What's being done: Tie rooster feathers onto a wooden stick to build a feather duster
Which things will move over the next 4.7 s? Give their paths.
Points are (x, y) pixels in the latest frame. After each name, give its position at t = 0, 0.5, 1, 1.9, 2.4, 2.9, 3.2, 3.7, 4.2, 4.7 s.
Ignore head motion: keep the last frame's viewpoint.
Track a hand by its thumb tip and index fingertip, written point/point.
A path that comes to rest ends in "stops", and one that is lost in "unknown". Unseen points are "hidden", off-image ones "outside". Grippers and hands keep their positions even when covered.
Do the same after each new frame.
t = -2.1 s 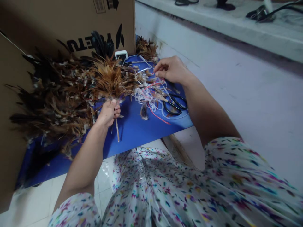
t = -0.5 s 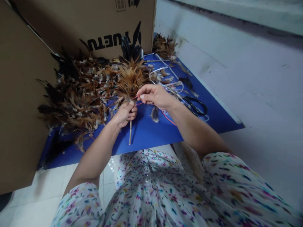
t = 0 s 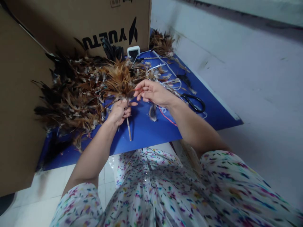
feather duster on wooden stick: (120, 79) (126, 78) (108, 74) (99, 76) (100, 74) (94, 73) (96, 73) (106, 75) (118, 77) (122, 76)
red plastic string: (136, 96) (134, 99) (140, 94) (149, 77) (154, 59) (164, 67) (146, 75) stops
left hand: (127, 99)/(130, 102) (134, 98)/(131, 103) (121, 94)/(119, 99) (112, 94)/(111, 98) (114, 91)/(113, 97) (109, 90)/(110, 95) (110, 90)/(111, 95) (117, 93)/(117, 98) (125, 98)/(125, 102) (128, 99)/(126, 103)
right hand: (140, 98)/(136, 90) (136, 103)/(133, 95) (150, 93)/(150, 92) (170, 63)/(170, 60) (176, 35)/(174, 31) (141, 92)/(139, 91) (128, 99)/(125, 99) (137, 89)/(138, 86) (146, 92)/(146, 90) (150, 86)/(147, 86)

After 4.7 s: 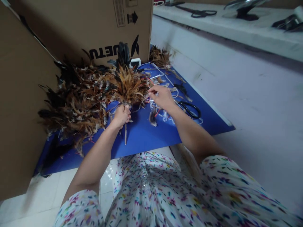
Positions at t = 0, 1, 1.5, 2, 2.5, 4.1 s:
white plastic string: (182, 126) (182, 126) (182, 126) (180, 119) (190, 86) (146, 75)
left hand: (130, 105)/(127, 109) (130, 104)/(128, 108) (131, 104)/(128, 108) (130, 104)/(129, 108) (132, 103)/(128, 108) (138, 103)/(133, 109)
right hand: (151, 93)/(148, 93) (179, 108)/(176, 107) (178, 107)/(176, 106) (184, 120)/(185, 123) (195, 67)/(198, 72) (170, 38)/(176, 37)

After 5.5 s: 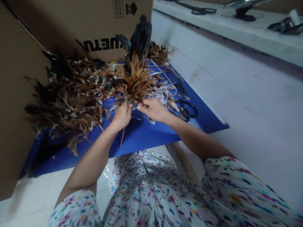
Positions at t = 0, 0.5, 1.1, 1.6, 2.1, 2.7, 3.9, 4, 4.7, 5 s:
feather duster on wooden stick: (136, 78) (139, 80) (141, 82) (164, 77) (176, 108) (183, 105) (129, 71) (130, 74) (133, 76) (137, 76)
white plastic string: (135, 108) (135, 107) (135, 107) (140, 102) (141, 98) (142, 104) (127, 107) (127, 108) (128, 104) (129, 101)
left hand: (132, 104)/(130, 109) (133, 106)/(131, 110) (132, 108)/(132, 111) (135, 113)/(135, 114) (136, 112)/(136, 113) (135, 112)/(138, 110) (124, 98)/(122, 105) (125, 99)/(124, 105) (125, 103)/(126, 105) (125, 107)/(127, 106)
right hand: (137, 108)/(139, 110) (138, 105)/(139, 108) (139, 106)/(141, 109) (148, 100)/(150, 106) (140, 92)/(140, 89) unknown

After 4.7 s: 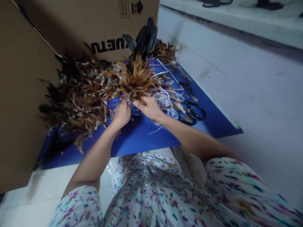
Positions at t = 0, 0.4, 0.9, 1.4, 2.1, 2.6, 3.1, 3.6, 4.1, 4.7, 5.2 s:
feather duster on wooden stick: (137, 77) (142, 77) (144, 75) (147, 71) (149, 71) (153, 70) (152, 74) (154, 72) (151, 72) (147, 75) (145, 77)
white plastic string: (132, 104) (132, 102) (132, 101) (133, 98) (134, 99) (136, 97) (135, 99) (137, 98) (135, 99) (134, 102) (135, 102)
left hand: (129, 103)/(130, 105) (129, 107)/(131, 106) (130, 101)/(133, 105) (133, 101)/(134, 100) (134, 100)/(133, 97) (134, 99)/(134, 95) (134, 101)/(134, 98) (136, 102)/(137, 98) (135, 98)/(128, 94) (136, 99)/(130, 106) (137, 103)/(131, 105)
right hand: (134, 102)/(137, 106) (136, 102)/(134, 106) (134, 100)/(135, 105) (133, 99)/(136, 105) (135, 98)/(136, 103) (134, 96)/(135, 99) (135, 97)/(138, 103) (137, 94)/(141, 101) unknown

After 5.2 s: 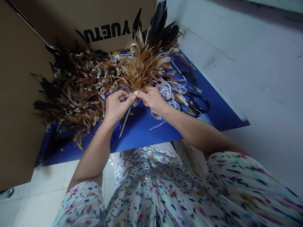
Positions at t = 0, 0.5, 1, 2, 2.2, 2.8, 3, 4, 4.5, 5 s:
feather duster on wooden stick: (143, 66) (146, 71) (144, 74) (134, 83) (134, 83) (134, 84) (132, 84) (129, 85) stops
white plastic string: (134, 96) (133, 98) (132, 98) (135, 103) (136, 103) (139, 105) (139, 105) (138, 107) (137, 107) (135, 105)
left hand: (135, 96)/(129, 99) (130, 97)/(128, 100) (131, 100)/(130, 102) (132, 102)/(133, 104) (134, 103)/(134, 104) (139, 107)/(138, 107) (138, 106)/(138, 107) (138, 107)/(133, 102) (138, 107)/(130, 101) (136, 109)/(132, 101)
right hand: (134, 92)/(139, 96) (134, 100)/(136, 100) (134, 97)/(138, 102) (138, 103)/(138, 105) (138, 103)/(139, 105) (140, 103)/(140, 104) (140, 103)/(139, 105) (141, 106)/(139, 108) (140, 106)/(140, 110) (136, 104)/(138, 109)

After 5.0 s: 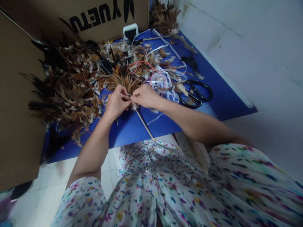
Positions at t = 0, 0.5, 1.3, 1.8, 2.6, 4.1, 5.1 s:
feather duster on wooden stick: (122, 79) (121, 79) (126, 82) (125, 80) (127, 83) (125, 82) (128, 82)
white plastic string: (131, 99) (131, 96) (134, 99) (133, 95) (135, 99) (134, 95) (138, 97)
left hand: (133, 103)/(127, 95) (134, 102)/(129, 98) (138, 103)/(134, 102) (138, 100)/(133, 98) (144, 105)/(135, 106) (141, 102)/(131, 101) (136, 104)/(135, 106)
right hand: (132, 98)/(135, 103) (136, 101)/(135, 104) (136, 101)/(134, 103) (138, 99)/(137, 102) (136, 98)/(135, 99) (141, 101)/(140, 105) (140, 103)/(135, 103)

